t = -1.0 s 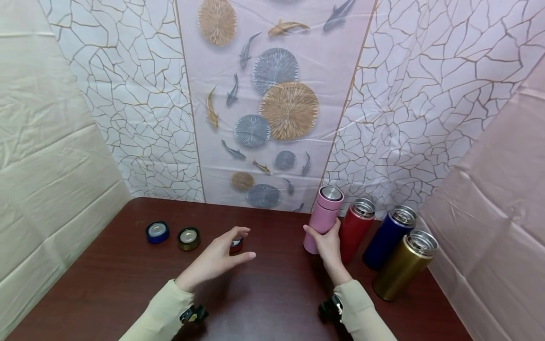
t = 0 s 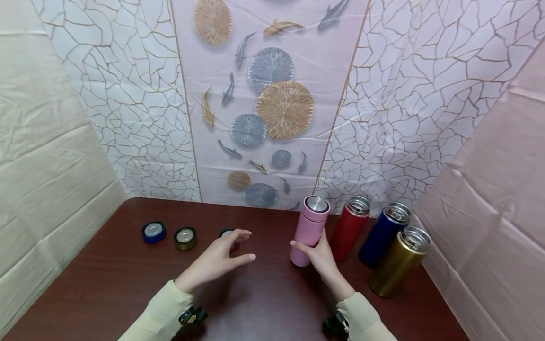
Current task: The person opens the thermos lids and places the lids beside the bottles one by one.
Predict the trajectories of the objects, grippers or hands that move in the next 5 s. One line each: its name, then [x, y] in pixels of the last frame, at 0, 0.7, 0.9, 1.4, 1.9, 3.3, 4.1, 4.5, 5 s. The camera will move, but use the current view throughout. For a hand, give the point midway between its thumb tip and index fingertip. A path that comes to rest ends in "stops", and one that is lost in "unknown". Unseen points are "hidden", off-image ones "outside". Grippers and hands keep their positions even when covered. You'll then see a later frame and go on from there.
pink thermos bottle: [307, 238] [299, 266] [298, 270] [298, 269] [299, 274] [295, 303] [292, 290] [287, 274] [286, 274]
pink thermos lid: [316, 208] [308, 235] [307, 238] [303, 232] [291, 221] [252, 284] [258, 269] [253, 259] [251, 259]
left hand: [259, 244] [260, 249] [260, 249] [265, 250] [263, 250] [267, 285] [271, 271] [268, 256] [265, 258]
right hand: [307, 230] [297, 260] [297, 264] [296, 262] [295, 262] [285, 300] [286, 287] [285, 276] [283, 273]

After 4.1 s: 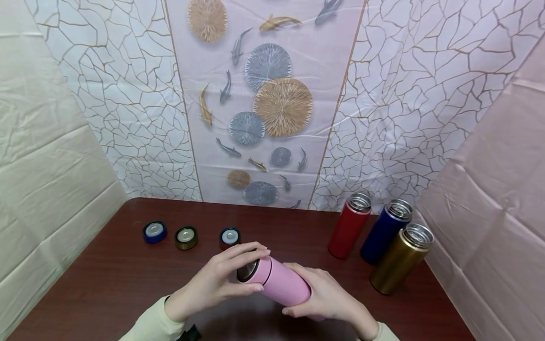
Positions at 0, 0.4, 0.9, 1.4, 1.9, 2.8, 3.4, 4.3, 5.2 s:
pink thermos bottle: [291, 289] [287, 274] [286, 273] [290, 293] [291, 292] [288, 286] [292, 286] stops
pink thermos lid: [256, 269] [252, 258] [250, 259] [249, 282] [249, 281] [247, 273] [252, 271] [247, 275] [249, 280]
left hand: [270, 270] [267, 255] [264, 258] [260, 283] [263, 283] [257, 269] [263, 274] [260, 272] [262, 284]
right hand: [286, 286] [285, 275] [283, 272] [286, 290] stops

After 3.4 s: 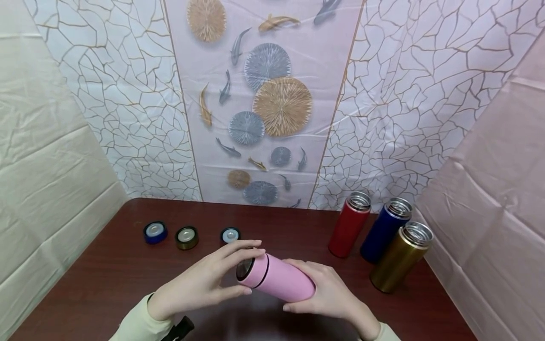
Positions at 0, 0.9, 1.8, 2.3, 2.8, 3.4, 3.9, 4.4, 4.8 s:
pink thermos lid: [253, 270] [248, 274] [250, 279] [247, 277] [244, 283] [247, 283] [244, 284] [242, 284] [239, 283]
left hand: [263, 272] [261, 271] [262, 283] [262, 277] [257, 269] [263, 284] [258, 275] [256, 272] [254, 267]

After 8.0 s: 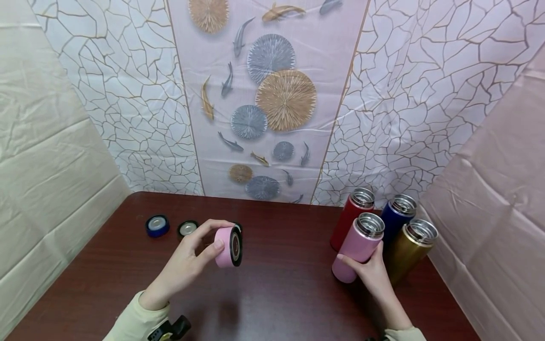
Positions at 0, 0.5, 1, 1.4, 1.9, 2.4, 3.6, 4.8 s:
pink thermos lid: [229, 246] [228, 246] [231, 245] [233, 243] [234, 242] [235, 236] [256, 232] [257, 239]
left hand: [235, 233] [236, 233] [238, 234] [241, 233] [240, 234] [242, 229] [267, 231] [265, 236]
right hand: [359, 242] [364, 241] [365, 240] [380, 234] [380, 235] [333, 246] [323, 257] [322, 260]

